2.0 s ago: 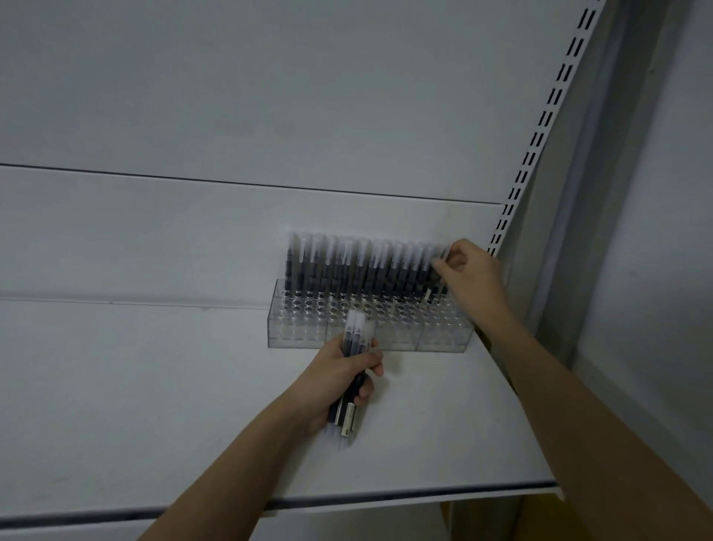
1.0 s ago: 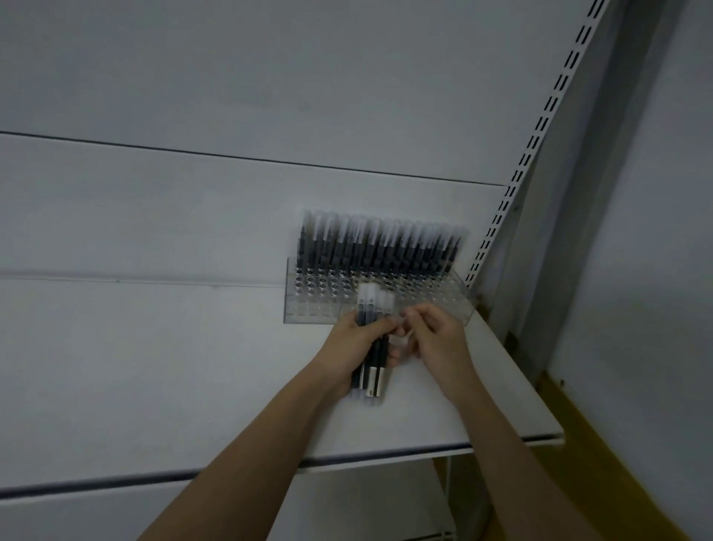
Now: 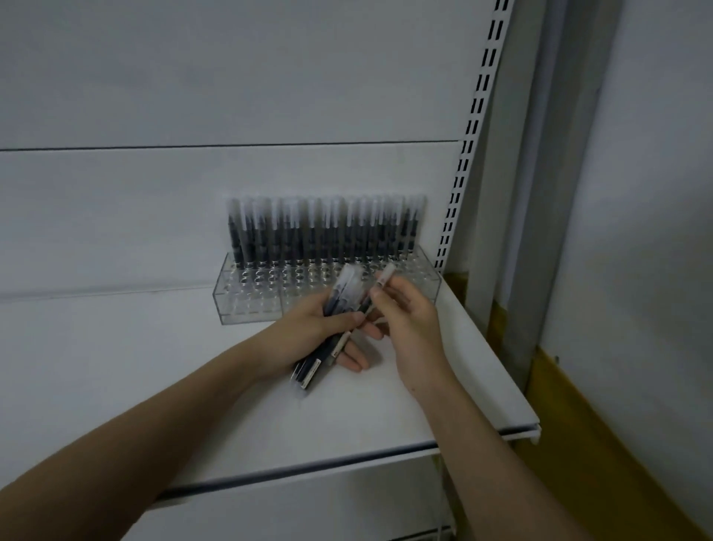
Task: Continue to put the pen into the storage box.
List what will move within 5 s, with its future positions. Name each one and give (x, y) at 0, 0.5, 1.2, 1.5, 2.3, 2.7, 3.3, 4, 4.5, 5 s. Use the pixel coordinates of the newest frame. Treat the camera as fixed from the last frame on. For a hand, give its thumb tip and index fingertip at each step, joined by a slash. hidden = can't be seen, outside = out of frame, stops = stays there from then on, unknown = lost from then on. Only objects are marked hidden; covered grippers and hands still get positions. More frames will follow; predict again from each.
small bunch of black pens: (328, 327) (320, 324) (341, 297) (337, 307) (331, 310) (335, 317) (337, 314) stops
black pen with clear cap: (363, 309) (395, 269) (406, 227) (405, 227) hidden hidden hidden hidden hidden hidden
black pen with clear cap: hidden hidden hidden (352, 305) (353, 307) (380, 304) (416, 240) (422, 217) (415, 235) hidden
left hand: (364, 316)/(374, 312) (353, 299)/(365, 291) (356, 297)/(357, 296) (356, 297)/(358, 296) (357, 298)/(362, 301) (361, 306)/(371, 308) (355, 296)/(365, 301) (356, 298)/(364, 302) (354, 297)/(365, 300) (352, 294)/(369, 304)
right hand: (373, 290)/(370, 279) (404, 242)/(420, 244) (399, 216)/(420, 214) (400, 219)/(419, 215) (378, 279)/(366, 285) (398, 277)/(396, 276) (423, 227)/(433, 217) (424, 200)/(431, 192) (415, 234)/(423, 229) (366, 283)/(358, 285)

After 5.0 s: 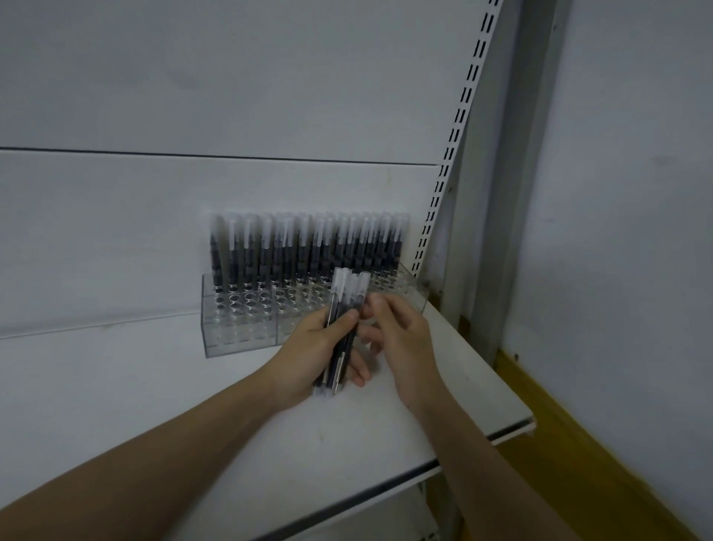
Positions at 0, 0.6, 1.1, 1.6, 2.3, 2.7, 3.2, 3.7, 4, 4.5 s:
small bunch of black pens: (340, 330) (338, 334) (250, 276) (130, 277) (192, 299) (236, 330) (237, 323) (112, 265) (115, 266) (126, 266)
black pen with clear cap: (351, 327) (367, 324) (339, 268) (230, 238) hidden hidden hidden hidden hidden hidden
black pen with clear cap: hidden hidden hidden hidden hidden (246, 328) (264, 314) (249, 235) (237, 240) (229, 241)
left hand: (359, 312)/(374, 320) (362, 321)/(375, 325) (270, 265)/(286, 268) (141, 264)/(164, 255) (212, 273)/(233, 284) (264, 312)/(276, 330) (267, 310)/(288, 317) (129, 233)/(162, 230) (134, 233)/(159, 220) (143, 231)/(168, 219)
right hand: (372, 300)/(360, 302) (382, 297)/(368, 301) (359, 239)/(345, 243) (234, 215)/(239, 205) (257, 285)/(247, 285) (265, 301)/(262, 299) (277, 294)/(273, 294) (261, 203)/(263, 197) (240, 209)/(242, 205) (228, 207)/(232, 205)

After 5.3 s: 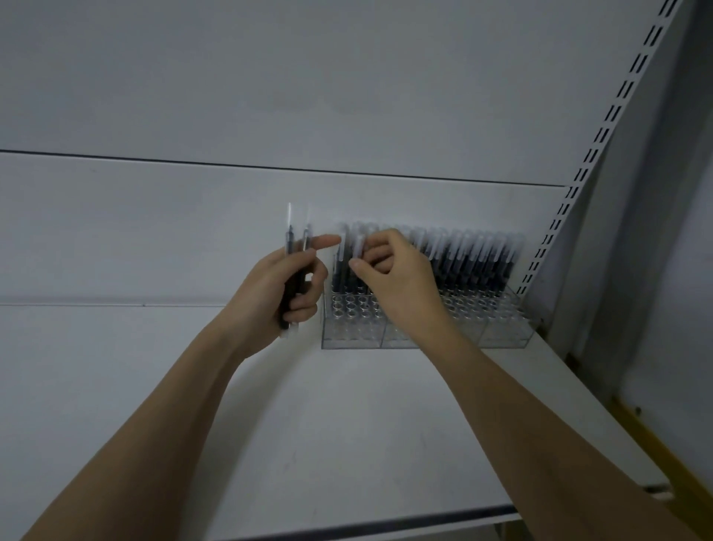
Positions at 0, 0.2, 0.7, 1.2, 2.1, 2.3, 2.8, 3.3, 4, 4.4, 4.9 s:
small bunch of black pens: (295, 268) (312, 277) (324, 288) hidden hidden hidden hidden hidden hidden hidden hidden
black pen with clear cap: (302, 269) (320, 275) (340, 281) (386, 233) (366, 261) hidden hidden hidden hidden hidden hidden
black pen with clear cap: hidden hidden hidden (271, 266) (303, 259) (315, 265) (361, 247) (388, 251) (394, 257) hidden hidden
left hand: (314, 255)/(338, 242) (333, 267)/(355, 255) (351, 280)/(348, 308) (284, 233)/(306, 244) (306, 242)/(325, 228) (320, 250)/(333, 240) (330, 266)/(327, 255) (345, 326)/(336, 274) (349, 308)/(330, 273) (247, 313)/(218, 298) outside
right hand: (352, 256)/(364, 250) (364, 243)/(364, 243) (355, 242)/(353, 239) (415, 192)/(416, 193) (361, 240)/(371, 233) (362, 208)/(366, 201) (380, 198)/(389, 187) (398, 209)/(404, 202) (388, 233)/(385, 222) (290, 231)/(283, 224) outside

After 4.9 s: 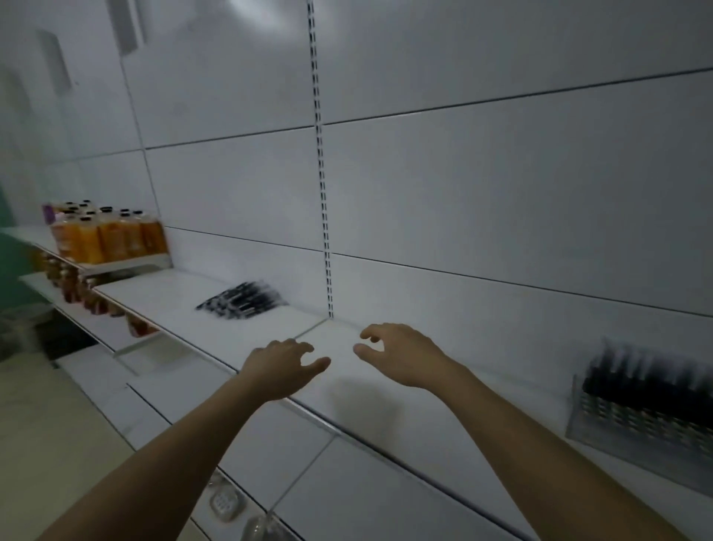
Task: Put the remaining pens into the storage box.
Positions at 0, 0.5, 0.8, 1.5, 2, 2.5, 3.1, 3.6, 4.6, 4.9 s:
large bunch of black pens: hidden hidden (260, 305) (260, 305) (267, 305) (278, 307) (270, 290) (267, 299) (225, 320) (229, 343)
left hand: (329, 357)/(312, 344) (194, 351)/(198, 342) (197, 343)/(202, 334) (259, 312)/(255, 295) (267, 311)/(260, 304) (276, 316)/(269, 309) (275, 307)/(275, 287) (273, 312)/(278, 290) (230, 320)/(230, 310) (237, 345)/(235, 335)
right hand: (355, 343)/(361, 331) (227, 352)/(245, 342) (238, 333)/(253, 327) (275, 317)/(279, 313) (275, 318)/(279, 313) (281, 302)/(275, 313) (256, 286)/(268, 277) (251, 288)/(271, 271) (262, 313)/(283, 305) (270, 340)/(294, 332)

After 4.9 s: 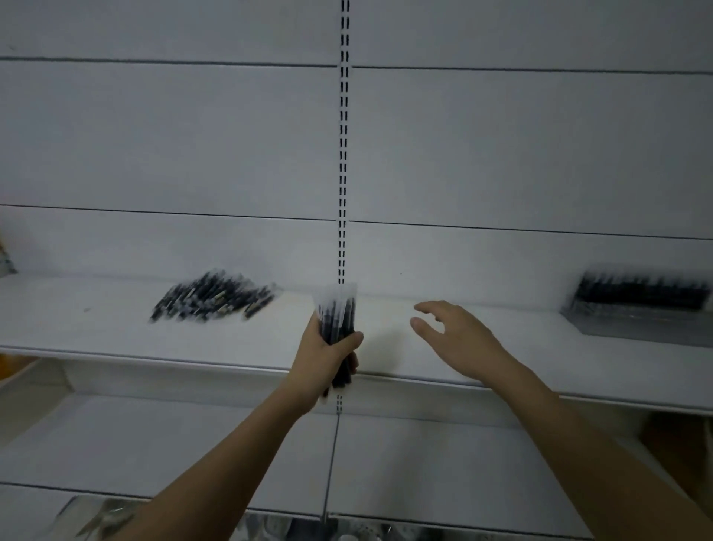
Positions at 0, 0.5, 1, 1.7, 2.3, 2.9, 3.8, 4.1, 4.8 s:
large bunch of black pens: (338, 337) (571, 353) (669, 356) (605, 325) (626, 333) stops
black pen with clear cap: hidden hidden outside (657, 273) (654, 286) hidden hidden hidden hidden
black pen with clear cap: hidden hidden hidden hidden (634, 330) (642, 326) (655, 277) (641, 286) hidden
left hand: (358, 335)/(345, 325) (594, 353)/(581, 331) (688, 363)/(669, 347) (624, 321)/(616, 312) (642, 335)/(644, 334) (643, 339)/(649, 334) (638, 338)/(646, 334) (637, 338)/(643, 334) (647, 338)/(643, 331)
right hand: (414, 316)/(414, 304) (594, 326)/(596, 327) outside (666, 253)/(672, 246) (650, 284)/(652, 272) (645, 309)/(648, 296) (657, 265)/(667, 248) (635, 284)/(639, 267) (641, 323)/(635, 320)

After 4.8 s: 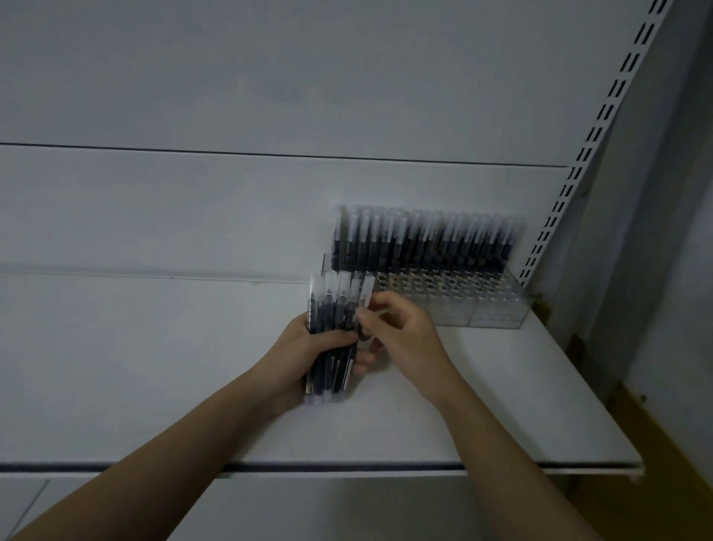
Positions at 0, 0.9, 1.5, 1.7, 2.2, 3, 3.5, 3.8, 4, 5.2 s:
large bunch of black pens: (332, 337) (327, 337) (327, 335) (328, 335) (338, 317) (368, 328) (363, 328) (374, 323) stops
black pen with clear cap: (358, 328) (378, 311) (425, 230) (417, 241) hidden hidden hidden hidden hidden hidden
black pen with clear cap: hidden hidden hidden hidden (359, 316) (397, 321) (401, 315) (437, 277) (449, 247) hidden
left hand: (357, 337)/(367, 322) (357, 338)/(361, 326) (355, 334)/(358, 327) (355, 334)/(357, 326) (368, 316)/(369, 310) (399, 334)/(404, 321) (394, 334)/(400, 319) (407, 317)/(406, 305) (400, 315)/(390, 313) (401, 315)/(396, 312)
right hand: (358, 310)/(357, 306) (382, 289)/(398, 258) (429, 213)/(442, 181) (413, 231)/(419, 205) (426, 272)/(427, 249) (399, 302)/(396, 300) (404, 304)/(410, 295) (436, 268)/(443, 253) (458, 223)/(462, 218) (423, 268)/(427, 266)

